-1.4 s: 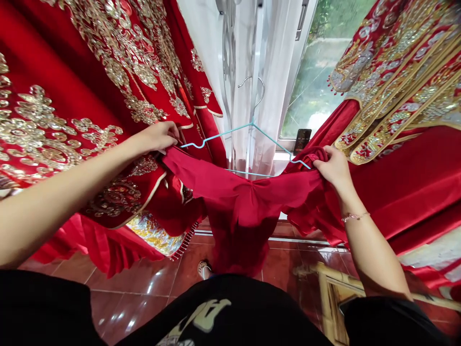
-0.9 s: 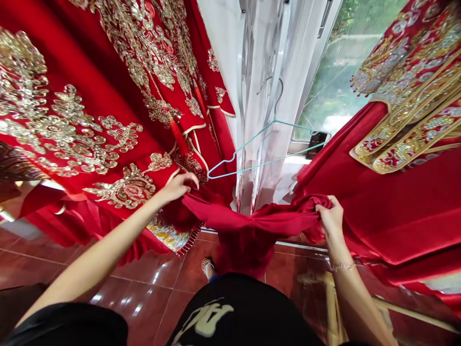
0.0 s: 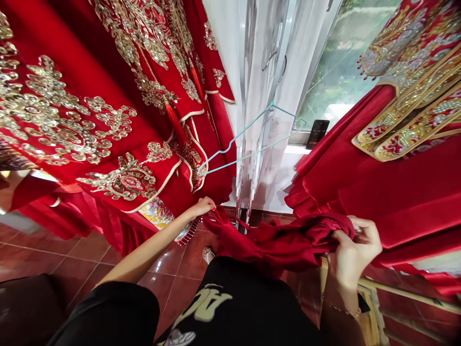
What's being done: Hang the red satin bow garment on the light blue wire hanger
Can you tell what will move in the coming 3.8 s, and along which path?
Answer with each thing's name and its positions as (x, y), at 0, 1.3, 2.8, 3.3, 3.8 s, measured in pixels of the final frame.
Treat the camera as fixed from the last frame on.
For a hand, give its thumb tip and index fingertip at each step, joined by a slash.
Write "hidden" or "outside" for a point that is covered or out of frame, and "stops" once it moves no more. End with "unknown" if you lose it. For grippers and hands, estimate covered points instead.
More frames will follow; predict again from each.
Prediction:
red satin bow garment: (270, 245) (258, 239) (248, 247) (252, 243) (245, 233)
left hand: (213, 208)/(214, 212) (279, 232)/(274, 223) (251, 232)/(259, 235) (216, 215)/(224, 206) (183, 162)/(171, 128)
right hand: (333, 229)/(341, 224) (293, 226)/(301, 217) (250, 240)/(255, 237) (312, 223)/(309, 203) (397, 152)/(389, 127)

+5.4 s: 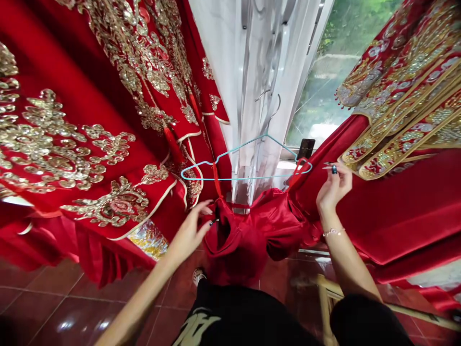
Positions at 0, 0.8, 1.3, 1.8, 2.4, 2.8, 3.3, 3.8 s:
red satin bow garment: (246, 235) (248, 238) (242, 236) (247, 227) (246, 224) (245, 224) (248, 227) (251, 231)
left hand: (208, 219)/(212, 207) (205, 234)/(204, 237) (180, 212)/(179, 210) (192, 157)/(175, 146) (210, 153)/(214, 135) (207, 168)/(210, 152) (207, 170)/(207, 157) (210, 168)/(198, 163)

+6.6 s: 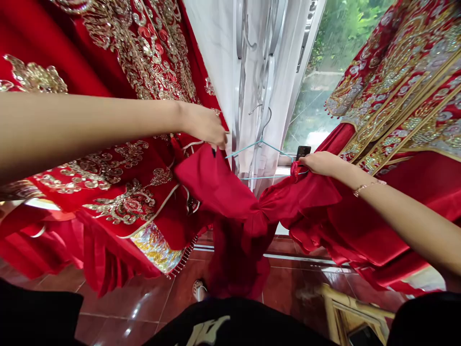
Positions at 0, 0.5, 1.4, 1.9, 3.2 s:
red satin bow garment: (249, 213) (252, 224) (250, 223) (242, 225) (241, 228)
left hand: (237, 144)/(238, 143) (252, 190)/(263, 186) (288, 178)/(298, 179) (233, 178)/(244, 171) (226, 132)/(214, 138)
right hand: (306, 164)/(302, 166) (306, 176)/(310, 183) (282, 143)/(273, 133) (267, 163)/(252, 145) (230, 151)/(226, 154)

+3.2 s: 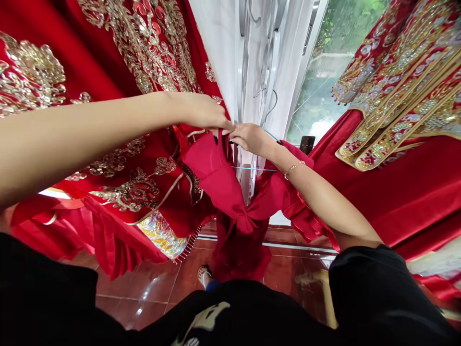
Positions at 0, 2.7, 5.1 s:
red satin bow garment: (243, 216) (249, 218) (255, 209)
left hand: (227, 120)/(215, 126) (212, 203)/(212, 205) (290, 165)/(282, 168)

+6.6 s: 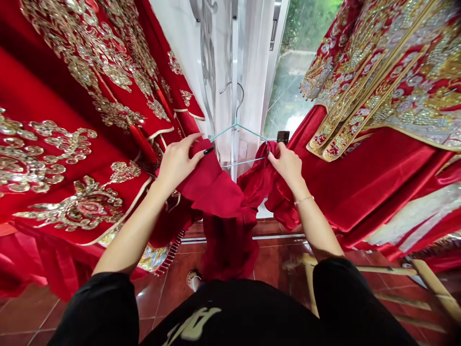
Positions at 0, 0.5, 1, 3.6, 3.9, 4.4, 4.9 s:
left hand: (202, 151)/(202, 135) (214, 150)/(212, 144) (211, 150)/(208, 138) (177, 212)/(171, 209) (236, 179)/(251, 176) (276, 150)/(280, 155) (251, 169)/(256, 171)
right hand: (272, 155)/(275, 153) (270, 136)/(270, 144) (251, 146)/(252, 141) (330, 205)/(327, 198) (297, 186)/(281, 176) (295, 152)/(293, 154) (257, 147)/(245, 135)

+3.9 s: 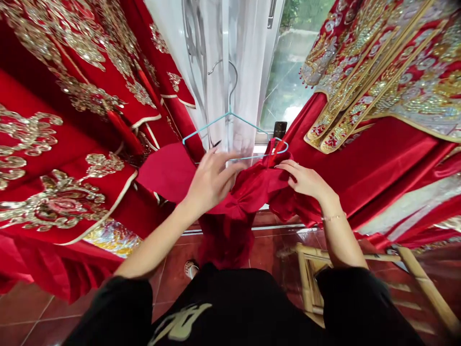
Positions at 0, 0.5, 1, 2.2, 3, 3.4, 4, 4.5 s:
red satin bow garment: (232, 207) (237, 199) (225, 209) (223, 211) (224, 201) (225, 208) (227, 205) (229, 214)
left hand: (230, 173)/(246, 169) (274, 141)/(277, 147) (247, 162)/(252, 164) unknown
right hand: (294, 179)/(278, 168) (293, 144)/(292, 146) (253, 138)/(240, 124) (251, 137)/(250, 126) (227, 209)/(224, 192) (247, 207)/(253, 192) (274, 195)/(274, 195) (248, 150)/(255, 119)

